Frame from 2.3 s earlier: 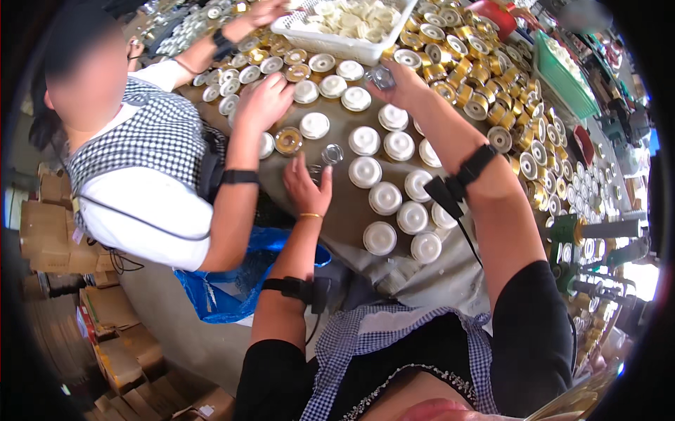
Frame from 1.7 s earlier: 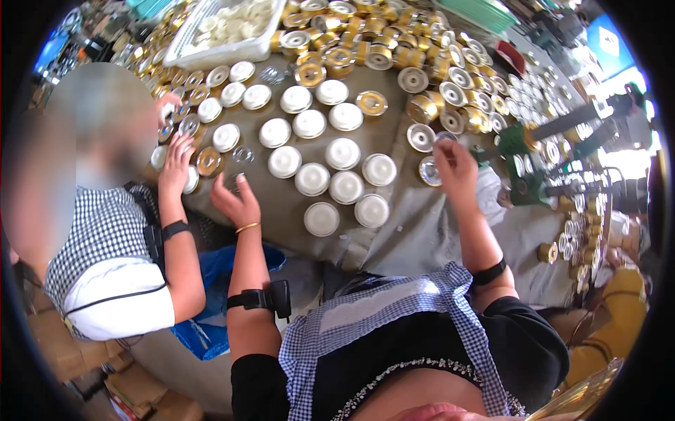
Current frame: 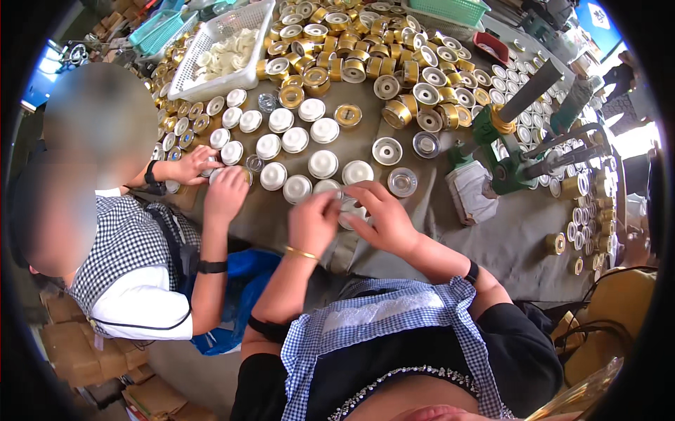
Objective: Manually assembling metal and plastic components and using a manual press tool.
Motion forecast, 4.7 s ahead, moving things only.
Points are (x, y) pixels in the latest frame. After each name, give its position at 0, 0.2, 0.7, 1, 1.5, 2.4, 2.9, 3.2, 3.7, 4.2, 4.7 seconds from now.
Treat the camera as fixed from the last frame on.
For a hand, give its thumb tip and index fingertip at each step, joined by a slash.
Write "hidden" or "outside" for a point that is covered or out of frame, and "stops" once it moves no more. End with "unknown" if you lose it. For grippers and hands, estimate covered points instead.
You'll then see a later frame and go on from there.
gold metal cup: (387, 151) (387, 151) (387, 151) (387, 151) (387, 151) (387, 151) (387, 151) (385, 151) (455, 255) (490, 255) (516, 254)
white plastic insert: hidden hidden hidden hidden hidden (278, 36) (384, 146) (384, 149) (456, 252) (491, 253) (519, 254)
single metal spring: (340, 198) (366, 208) (389, 151) (387, 149) (387, 149) hidden hidden hidden hidden hidden hidden
left hand: (322, 197)/(320, 190) (365, 212)/(361, 198) (285, 210)/(280, 203) (260, 209)/(257, 205) (272, 202)/(265, 200) (280, 204)/(268, 199) (274, 206)/(265, 203) (273, 201)/(265, 198) (253, 189)/(249, 184) (374, 259)/(373, 251) (402, 266)/(411, 242)
right hand: (360, 212)/(360, 191) (369, 199)/(365, 191) (398, 146)/(396, 141) (400, 142)/(398, 137) (273, 75)/(281, 75) (297, 22)/(290, 24) (380, 156)/(384, 127) (384, 167)/(384, 131) (440, 263)/(462, 226) (498, 241)/(535, 223) (458, 211)/(485, 192)

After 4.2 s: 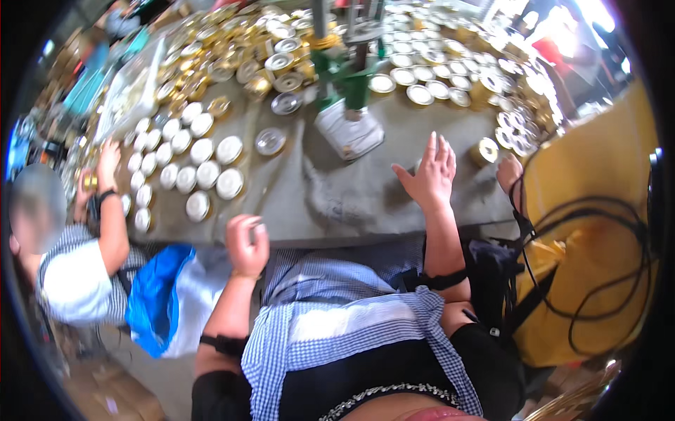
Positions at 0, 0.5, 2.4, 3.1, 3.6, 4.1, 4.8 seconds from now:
gold metal cup: (382, 184) (424, 175) (314, 193) (317, 188) (325, 172) (338, 148) (371, 143)
white plastic insert: (385, 182) (427, 174) (316, 199) (318, 198) (325, 172) (338, 146) (371, 142)
left hand: (256, 227)/(252, 219) (295, 229)/(292, 201) (309, 199)/(309, 168) (317, 191)/(310, 177) (317, 167)/(314, 169) (325, 133)/(329, 133) (267, 141)/(246, 123)
right hand: (394, 169)/(430, 134) (338, 157)/(362, 128) (326, 194)/(324, 166) (327, 194)/(330, 178) (348, 166)/(349, 164) outside (360, 142)/(378, 115)

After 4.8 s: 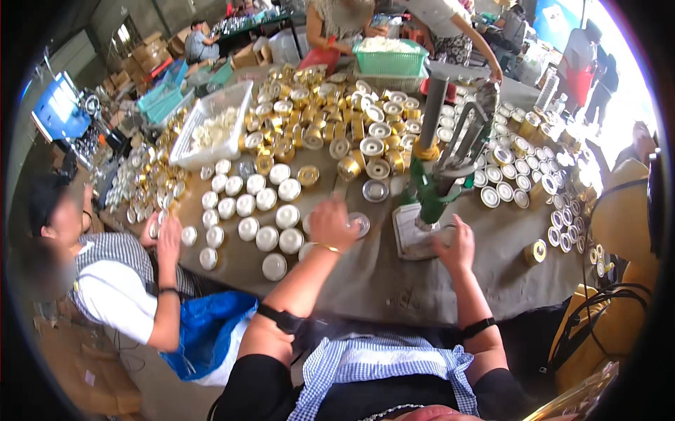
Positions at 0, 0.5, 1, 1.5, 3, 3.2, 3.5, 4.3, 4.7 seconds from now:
gold metal cup: (447, 238) (519, 218) stops
white plastic insert: (447, 237) (519, 218) stops
gold cup with white insert: (313, 223) (344, 225) (402, 258) (397, 262) (403, 267) (397, 237) (418, 230) (438, 235) (503, 222)
shiny silver-faced cup: (358, 224) (358, 224) (358, 224) (358, 224) (358, 224) (358, 224) (358, 224) (351, 201) (348, 188)
left hand: (358, 219)/(340, 197) (350, 238)/(337, 211) (399, 259)/(398, 240) (394, 257)/(393, 243) (399, 264)/(398, 261) (395, 240)/(391, 235) (411, 223)/(411, 214) (389, 227)/(380, 204) (346, 178)/(329, 159)
right hand: (438, 236)/(458, 213) (405, 263)/(423, 237) (408, 260)/(409, 238) (412, 258)/(404, 246) (409, 268)/(408, 259) (449, 230)/(449, 224) (511, 85)/(485, 78) (434, 238)/(458, 215) (465, 234)/(480, 222)

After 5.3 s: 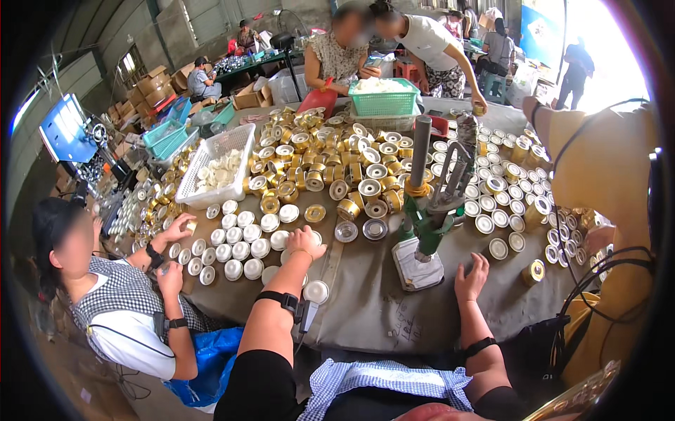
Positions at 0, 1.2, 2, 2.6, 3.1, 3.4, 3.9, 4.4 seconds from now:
gold cup with white insert: (313, 240) (401, 287) (408, 277) (402, 278) (421, 258) (418, 256) (478, 252) (479, 251)
gold cup with white insert: (315, 293) (315, 293) (315, 293) (315, 293) (315, 293) (315, 293) (318, 293) (398, 293)
left hand: (323, 246)/(306, 231) (394, 285)/(395, 270) (402, 274)/(404, 266) (394, 276)/(391, 274) (413, 250)/(417, 247) (408, 251)/(415, 248) (320, 306)/(323, 276) (389, 295)/(391, 278)
right hand: (462, 266)/(473, 254) (409, 285)/(406, 274) (415, 268)/(411, 264) (434, 263)/(433, 263) (533, 170)/(504, 156) (502, 257)/(499, 245) (449, 266)/(468, 248) (403, 298)/(404, 272)

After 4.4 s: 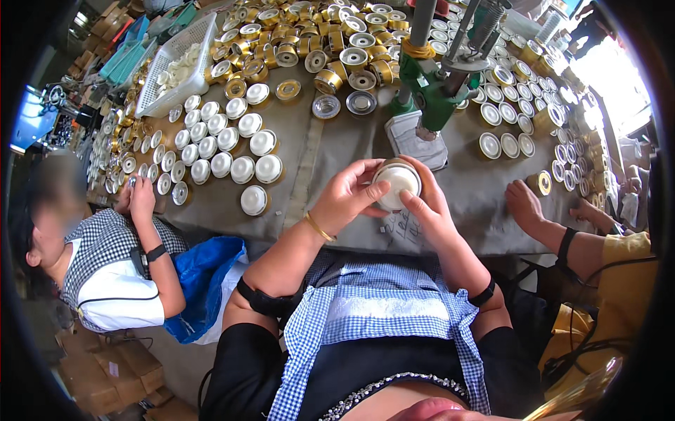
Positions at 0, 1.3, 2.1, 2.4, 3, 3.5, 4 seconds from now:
gold cup with white insert: (397, 184) (399, 183) (407, 183) (413, 184) (421, 139) (420, 147) (474, 144)
gold cup with white insert: (268, 168) (268, 168) (268, 168) (268, 168) (268, 168) (268, 168) (298, 165)
left hand: (386, 186)/(386, 163) (390, 179)/(389, 167) (400, 183)/(397, 174) (403, 177)/(402, 170) (408, 133)/(405, 127) (415, 141)/(411, 144) (309, 179)/(289, 153)
right hand: (403, 192)/(403, 157) (408, 169)/(404, 157) (412, 186)/(411, 176) (419, 180)/(421, 171) (565, 62)/(520, 35) (434, 158)/(454, 128) (398, 179)/(411, 153)

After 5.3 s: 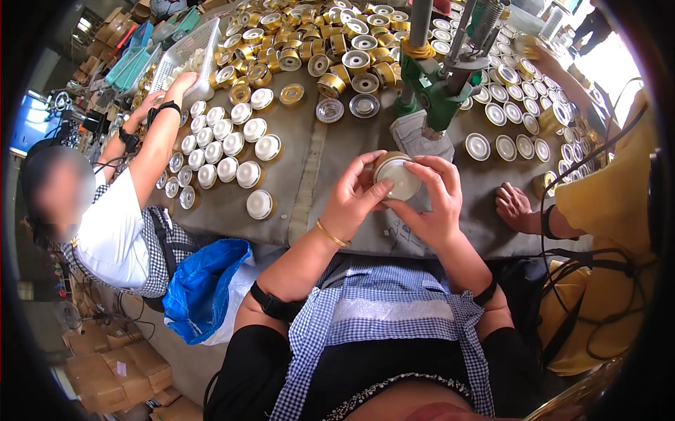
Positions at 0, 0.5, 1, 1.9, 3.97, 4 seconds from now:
gold cup with white insert: (397, 177) (398, 189) (407, 199) (412, 222) (408, 209) (408, 210)
left hand: (390, 181)/(384, 155) (395, 190)/(390, 163) (402, 220)/(395, 170) (410, 227)/(409, 188) (395, 196)/(397, 176) (392, 192)/(397, 177)
right hand: (396, 199)/(410, 160) (409, 186)/(411, 169) (421, 213)/(428, 173) (415, 197)/(413, 201) (418, 209)/(411, 178) (419, 207)/(411, 179)

